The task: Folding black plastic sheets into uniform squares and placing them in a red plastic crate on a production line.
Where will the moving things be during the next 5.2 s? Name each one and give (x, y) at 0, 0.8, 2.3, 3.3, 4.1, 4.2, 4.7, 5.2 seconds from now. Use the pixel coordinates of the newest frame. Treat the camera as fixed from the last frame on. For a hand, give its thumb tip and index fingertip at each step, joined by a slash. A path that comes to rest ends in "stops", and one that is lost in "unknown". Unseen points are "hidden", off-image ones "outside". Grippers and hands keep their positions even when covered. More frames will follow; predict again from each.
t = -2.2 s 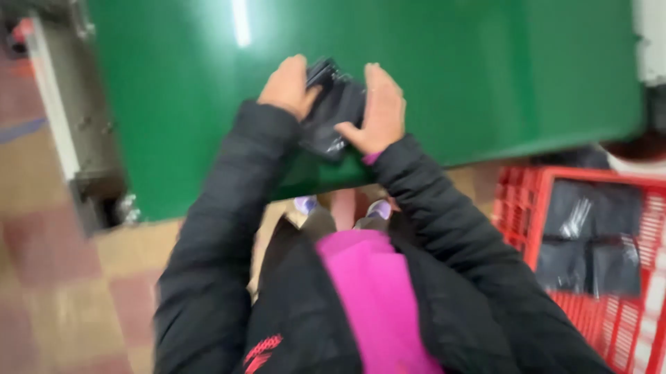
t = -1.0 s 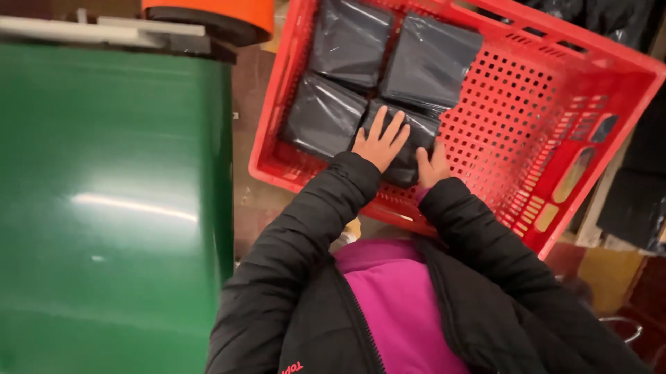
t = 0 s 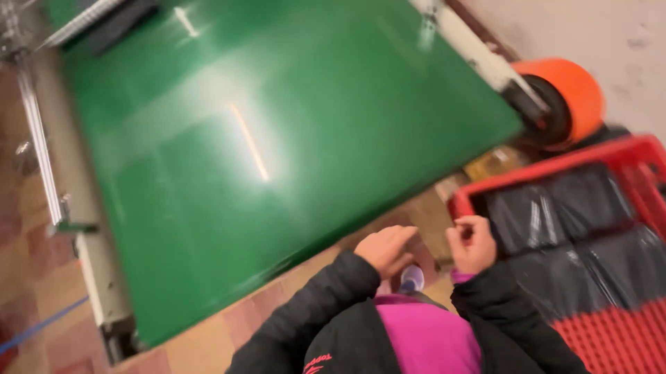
black plastic sheet: hidden (242, 44) (346, 98) (356, 127) (375, 151) (379, 140) (393, 151) (412, 130)
black plastic sheet: (117, 23) (117, 23) (117, 23) (117, 23) (117, 23) (117, 23) (117, 23) (186, 184)
left hand: (410, 257)/(414, 230) (272, 281)/(261, 243) (293, 99)/(288, 99) (302, 156)/(298, 143) (358, 134)/(359, 159) (346, 120)/(358, 150) (345, 143)/(327, 139) (226, 283)/(193, 269)
right hand: (451, 229)/(461, 222) (386, 218)/(393, 208) (386, 71)/(398, 59) (408, 147)/(401, 141) (379, 203)/(366, 188) (389, 180)/(384, 167) (415, 176)/(422, 181) (291, 234)/(266, 229)

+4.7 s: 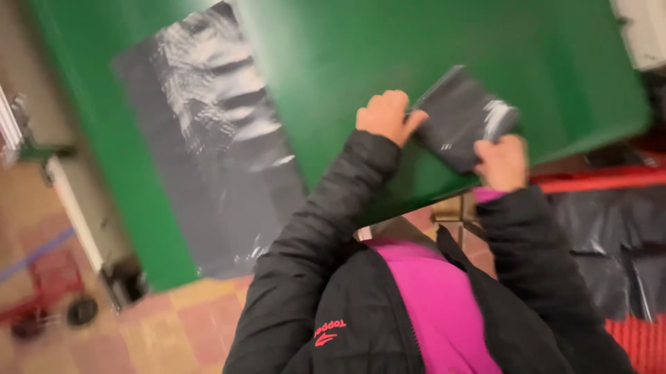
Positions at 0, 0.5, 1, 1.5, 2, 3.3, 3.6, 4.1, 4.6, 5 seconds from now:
black plastic sheet: (464, 118) (498, 100) (498, 100) (498, 100) (498, 100) (498, 100) (498, 100) (498, 100) hidden hidden
black plastic sheet: (213, 145) (266, 133) (286, 122) (282, 104) (282, 106) (314, 143) (329, 135) (417, 129) (487, 98) (484, 99)
left hand: (424, 115)/(402, 106) (274, 247)/(241, 233) (254, 258)/(258, 237) (195, 62)/(195, 61) (188, 58)/(180, 63) (289, 177)/(289, 175) (296, 130)/(289, 131) (385, 129)/(377, 115) (469, 72)/(455, 67) (477, 78)/(454, 62)
right hand: (483, 153)/(488, 158) (346, 208)/(320, 200) (353, 215)/(351, 211) (291, 25)/(292, 19) (280, 32)/(281, 15) (311, 203)/(287, 191) (343, 148)/(334, 139) (425, 144)/(440, 130) (509, 106)/(549, 89) (510, 109)/(548, 88)

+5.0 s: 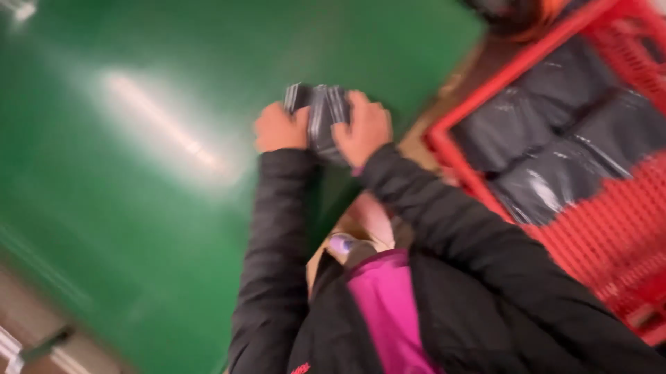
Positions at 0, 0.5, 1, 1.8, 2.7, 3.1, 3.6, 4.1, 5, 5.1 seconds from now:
black plastic sheet: (323, 122) (454, 140) (548, 80) (547, 45) (592, 55) stops
black plastic sheet: hidden hidden hidden hidden outside (303, 83) (307, 112) (318, 76) (331, 111) (340, 110)
left hand: (305, 109)/(280, 109) (445, 136)/(463, 108) (447, 151)/(449, 125) (383, 191)/(377, 179) (358, 229)/(342, 205) (358, 183)/(353, 166) (331, 186)/(329, 175) (238, 85)/(236, 89) (244, 154)/(275, 130) (248, 160)/(283, 137)
right hand: (337, 123)/(350, 91) (467, 139)/(464, 114) (582, 83)/(598, 70) (533, 36)/(564, 5) (415, 124)/(401, 128) (436, 133)/(411, 137) (447, 100)/(438, 70) outside (376, 65)/(363, 60) (396, 84)/(380, 82)

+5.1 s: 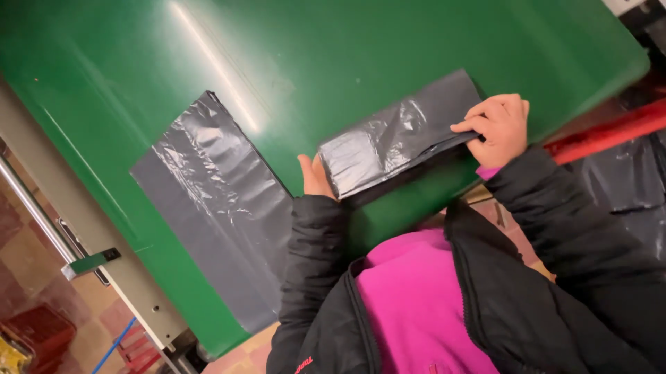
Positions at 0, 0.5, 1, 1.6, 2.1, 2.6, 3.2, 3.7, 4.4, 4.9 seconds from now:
black plastic sheet: (401, 135) (410, 135) (434, 123) (453, 113) (473, 100) stops
black plastic sheet: (216, 208) (216, 208) (216, 208) (216, 208) (261, 190) (283, 185) (255, 163) (263, 165) (259, 161) (280, 193)
left hand: (297, 160)/(337, 145) (378, 199)/(370, 196) (406, 129)/(406, 138) (400, 124)/(391, 122) (278, 312)/(276, 316) (282, 315)/(285, 317) (148, 252)/(152, 236) (187, 193)/(167, 186) (188, 182)/(212, 164) (200, 243)/(195, 230)
right hand: (470, 134)/(455, 129) (443, 162)/(431, 143) (454, 165)/(444, 158) (399, 158)/(402, 143) (400, 232)/(400, 218) (374, 262)/(375, 261) (257, 141)/(251, 142) (224, 112)/(213, 96) (210, 135)/(202, 125) (294, 220)/(266, 218)

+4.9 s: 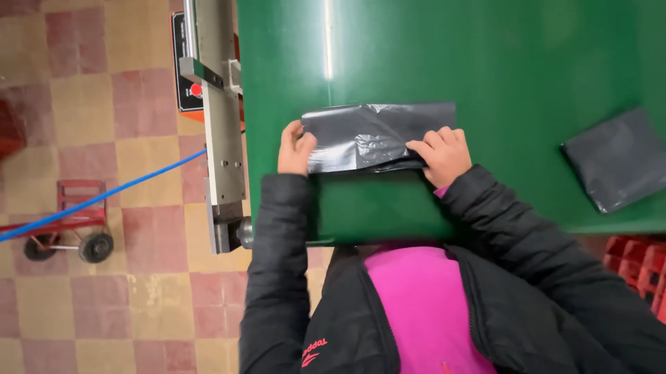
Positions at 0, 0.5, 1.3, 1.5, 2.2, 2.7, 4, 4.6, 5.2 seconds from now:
black plastic sheet: (379, 137) (399, 141) (424, 150) (535, 151) (634, 124) outside outside stops
black plastic sheet: hidden hidden hidden hidden hidden hidden outside (655, 98) (603, 116)
left hand: (310, 136)/(300, 122) (358, 195)/(353, 194) (416, 134)/(404, 129) (499, 146)/(494, 137) (624, 105)/(608, 85) outside (587, 204)/(562, 211) (588, 226)/(621, 199) (581, 135)/(572, 135)
right hand: (427, 161)/(410, 144) (383, 206)/(372, 176) (433, 165)/(435, 171) (540, 160)/(572, 145) (658, 141)/outside outside outside outside/(630, 207) outside

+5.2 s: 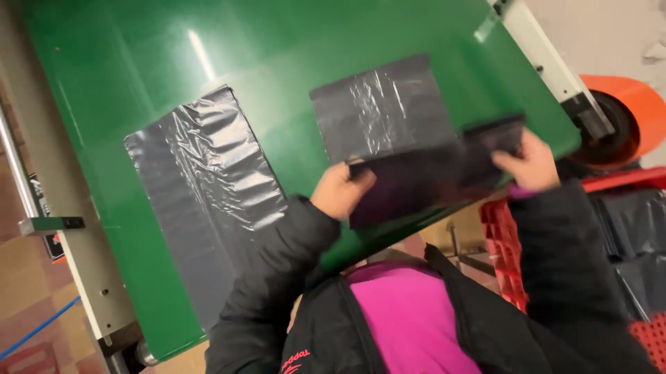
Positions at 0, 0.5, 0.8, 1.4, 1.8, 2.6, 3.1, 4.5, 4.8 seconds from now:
black plastic sheet: (406, 151) (390, 135) (393, 137) (407, 149) (420, 151) (416, 164) (420, 143) (451, 137) (451, 137)
black plastic sheet: (208, 203) (208, 203) (208, 203) (208, 203) (208, 203) (208, 203) (208, 203) (261, 217) (257, 180)
left hand: (371, 177)/(369, 178) (324, 111)/(322, 111) (350, 112)/(334, 95) (320, 150)/(348, 146) (382, 200)/(378, 187) (393, 146)/(376, 151) (363, 147)/(357, 132) (240, 316)/(241, 300) (177, 148)/(186, 155)
right hand: (496, 158)/(493, 138) (423, 72)/(430, 48) (416, 82)/(415, 69) (467, 149)/(462, 143) (447, 171)/(444, 158) (440, 173)/(430, 169) (372, 177)/(373, 138) (334, 256)/(330, 255) (264, 99)/(250, 120)

